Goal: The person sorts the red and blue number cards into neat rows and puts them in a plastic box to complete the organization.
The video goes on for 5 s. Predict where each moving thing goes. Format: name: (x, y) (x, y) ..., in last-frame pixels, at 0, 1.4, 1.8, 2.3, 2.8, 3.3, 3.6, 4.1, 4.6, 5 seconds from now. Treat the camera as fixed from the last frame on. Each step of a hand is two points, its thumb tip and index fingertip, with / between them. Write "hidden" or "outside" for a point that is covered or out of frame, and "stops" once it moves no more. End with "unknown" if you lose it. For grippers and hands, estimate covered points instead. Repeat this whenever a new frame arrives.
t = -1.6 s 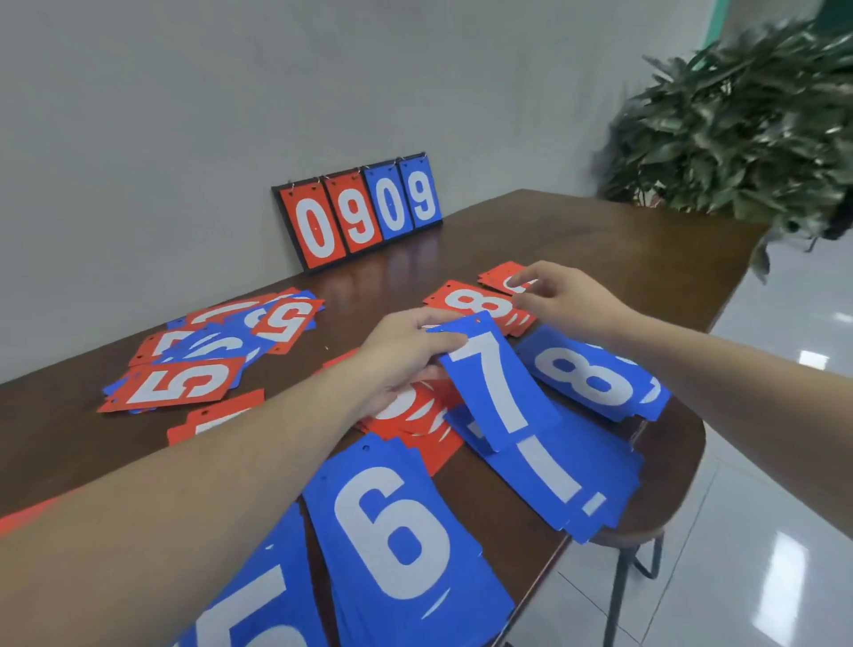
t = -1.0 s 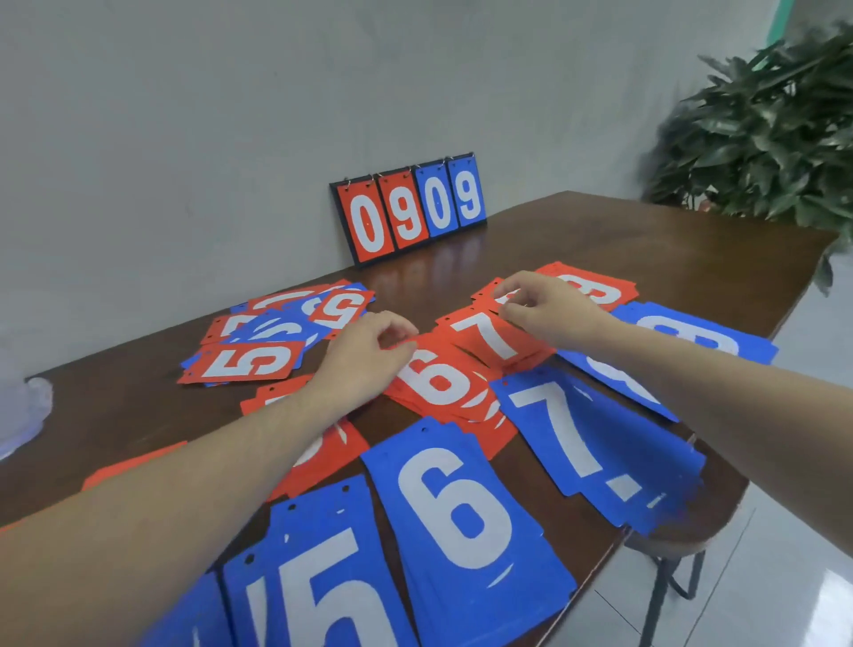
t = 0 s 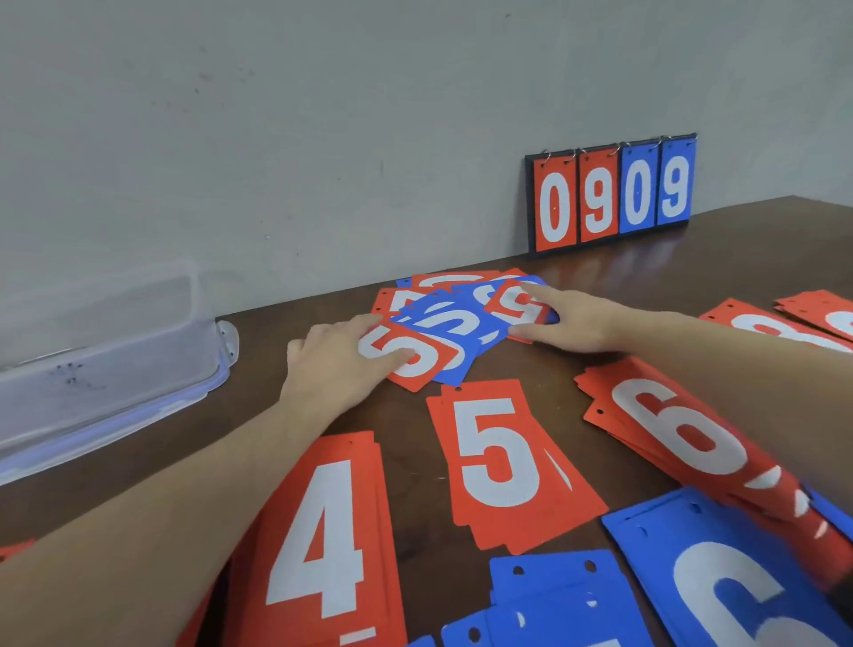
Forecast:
red number 5 card: (404, 352) (297, 406) (195, 504) (391, 460) (499, 425) (511, 450) stops
red number 5 card: (517, 306) (537, 339) (484, 426) (477, 436) hidden hidden hidden hidden hidden hidden
blue number 0 card: (444, 350) (444, 350) (444, 350) (444, 350) (444, 350) (444, 350) (422, 348) (410, 351) (402, 339) (392, 326)
blue number 6 card: hidden hidden hidden hidden hidden (529, 308) (529, 308) (518, 306) (524, 305) (577, 282)
left hand: (406, 341)/(378, 311) (283, 363)/(268, 289) (181, 435)/(162, 372) (382, 404)/(350, 355) (453, 362)/(430, 336) (382, 363)/(394, 350) (409, 353)/(405, 329) (413, 352)/(387, 310) (402, 348)/(373, 290) (388, 342)/(362, 255)
right hand: (510, 327)/(522, 284) (557, 294)/(567, 312) (481, 386)/(486, 337) (460, 383)/(439, 360) (508, 364)/(505, 348) (521, 401)/(526, 369) (554, 333)/(550, 325) (516, 303)/(527, 276) (524, 318)/(537, 283) (562, 292)/(596, 263)

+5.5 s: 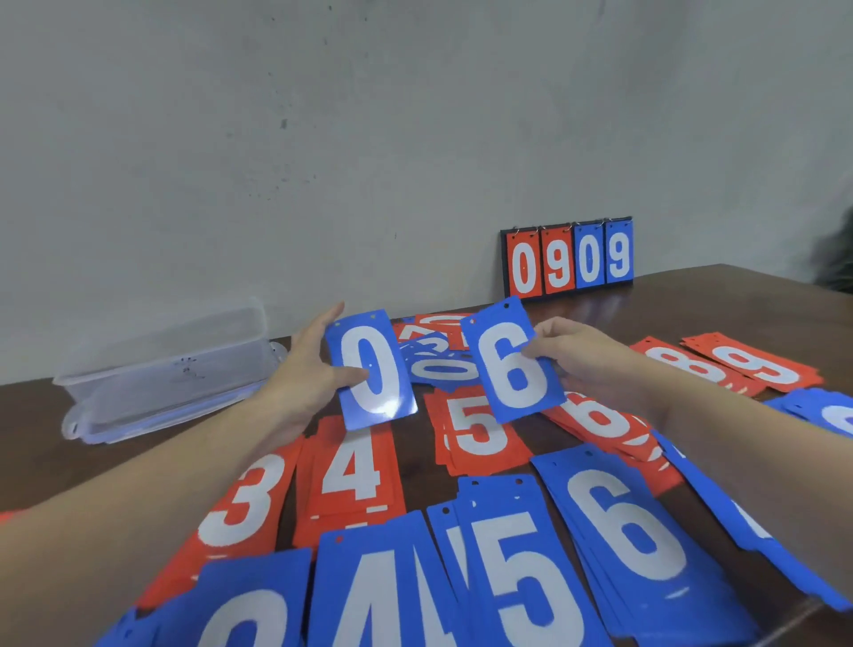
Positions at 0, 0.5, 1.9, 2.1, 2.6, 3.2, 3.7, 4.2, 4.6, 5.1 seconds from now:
blue number 0 card: (369, 370) (132, 480) outside stops
blue number 6 card: (512, 360) (318, 409) (387, 475) (554, 452) (690, 490) (651, 534) stops
blue number 0 card: (444, 370) (444, 370) (444, 370) (444, 370) (444, 370) (444, 370) (443, 366) (401, 366) (397, 360) (379, 356)
red number 5 card: (494, 340) (494, 340) (494, 340) (494, 340) (494, 340) (494, 340) (485, 335) (479, 340) (476, 341) (476, 328)
left hand: (367, 378)/(345, 304) (105, 464)/(113, 407) (136, 546)/(148, 492) (326, 487)/(342, 436) (527, 449)/(546, 417) (421, 394)/(432, 376) (418, 370)/(421, 354) (401, 361)/(386, 331) (395, 359)/(382, 323) (376, 357)/(362, 309)
right hand: (518, 350)/(526, 349) (322, 415)/(327, 358) (375, 437)/(356, 412) (545, 410)/(530, 397) (712, 452)/(696, 433) (573, 389)/(574, 380) (502, 341)/(494, 330) (469, 345)/(484, 320) (467, 347)/(484, 320) (467, 346)/(479, 307)

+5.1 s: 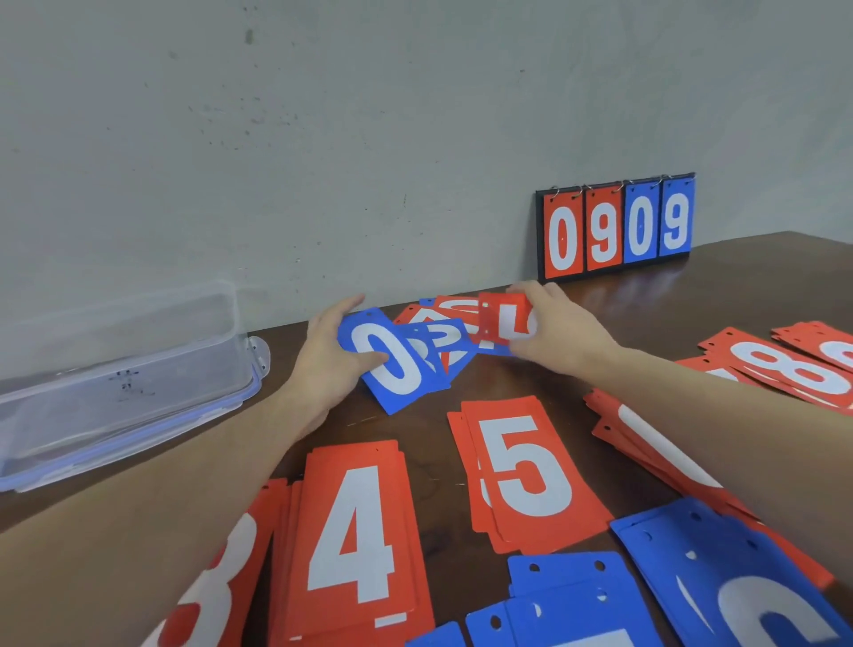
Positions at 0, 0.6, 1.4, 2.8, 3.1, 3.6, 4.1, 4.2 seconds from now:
blue number 0 card: (386, 359) (255, 401) hidden hidden hidden hidden hidden hidden
red number 5 card: (510, 319) (445, 359) outside (549, 466) (524, 454) stops
left hand: (383, 359)/(363, 297) (239, 390)/(215, 300) unknown
right hand: (500, 343)/(514, 292) (439, 364)/(454, 291) outside (542, 395)/(536, 374) (514, 404)/(507, 383) (537, 335)/(535, 318) (506, 349)/(521, 316) (515, 352)/(532, 320)

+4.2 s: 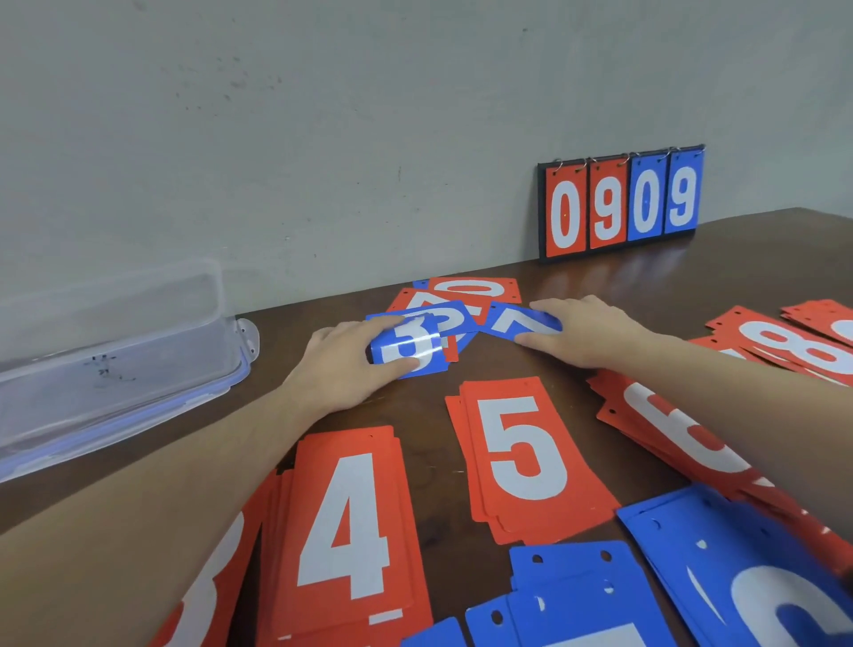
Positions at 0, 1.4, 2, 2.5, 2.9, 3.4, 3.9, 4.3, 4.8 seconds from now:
blue number 3 card: (407, 345) (256, 428) outside outside outside stops
blue number 7 card: (521, 321) (506, 345) (471, 599) outside (833, 602) outside outside stops
blue number 0 card: (446, 317) (446, 317) (446, 317) (446, 317) (446, 317) (446, 317) (446, 317) (446, 317) (418, 324)
left hand: (413, 352)/(400, 312) (219, 400)/(232, 348) outside outside outside (611, 555)/(617, 548) (558, 456)/(559, 439) (437, 392)/(446, 377) (402, 338)/(397, 311)
right hand: (515, 333)/(533, 299) (509, 299)/(507, 312) (491, 551)/(485, 461) (565, 625)/(539, 533) outside/(786, 449) outside outside/(840, 406) (663, 357)/(649, 337) (528, 321)/(519, 296)

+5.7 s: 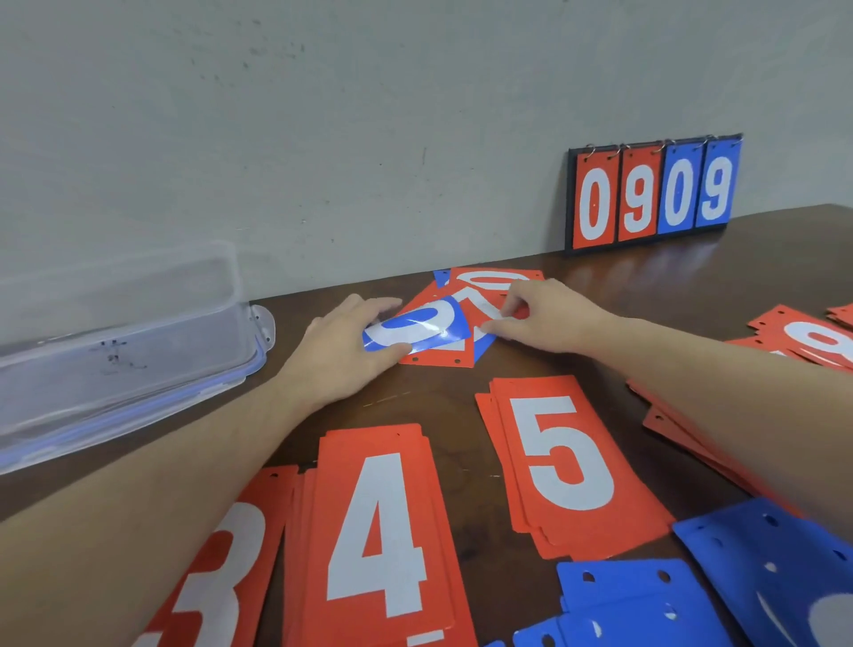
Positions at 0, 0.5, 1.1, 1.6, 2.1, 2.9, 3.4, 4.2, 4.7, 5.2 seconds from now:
blue number 0 card: (414, 328) (396, 314) (253, 387) outside hidden hidden hidden hidden hidden hidden
red number 7 card: (473, 303) (499, 302) (464, 344) (222, 501) outside (334, 618) outside (789, 398) hidden hidden
red number 5 card: (443, 352) (443, 352) (443, 352) (443, 352) (443, 352) (443, 352) (443, 352) (443, 352) (439, 324) (427, 318)
left hand: (402, 341)/(399, 299) (400, 344)/(381, 275) (206, 353)/(217, 346) outside unknown
right hand: (483, 323)/(503, 316) (506, 321)/(513, 274) (490, 319)/(486, 304) (257, 465)/(245, 479) outside (371, 570)/(323, 465) outside/(850, 371) (778, 348)/(757, 311) (587, 310)/(574, 295) (507, 292)/(515, 272)

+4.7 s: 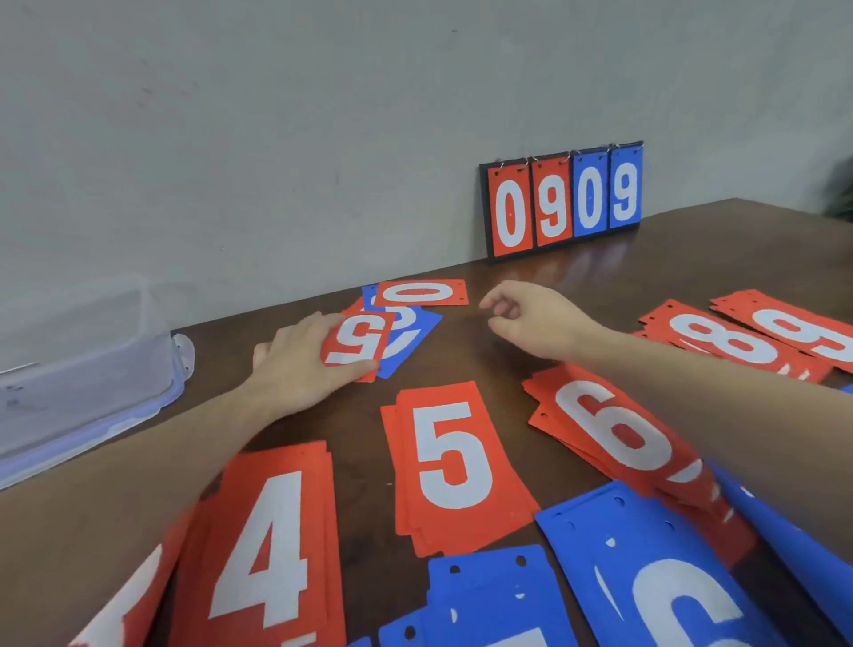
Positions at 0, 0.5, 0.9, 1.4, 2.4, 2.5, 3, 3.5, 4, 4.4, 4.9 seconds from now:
red number 5 card: (356, 341) (345, 337) (334, 328) (340, 313) (193, 463) (128, 512) outside hidden hidden hidden outside
red number 0 card: (420, 292) (416, 294) (436, 317) (439, 313) (428, 435) (405, 480) outside hidden hidden hidden hidden
left hand: (372, 357)/(343, 316) (349, 351)/(341, 305) (330, 358)/(324, 298) (324, 342)/(300, 306) (104, 403)/(113, 380) (30, 441)/(50, 414) unknown
right hand: (493, 319)/(481, 305) (427, 305)/(438, 284) (435, 321)/(465, 307) (444, 328)/(460, 277) (435, 337)/(425, 330) (415, 361)/(403, 359) outside outside unknown

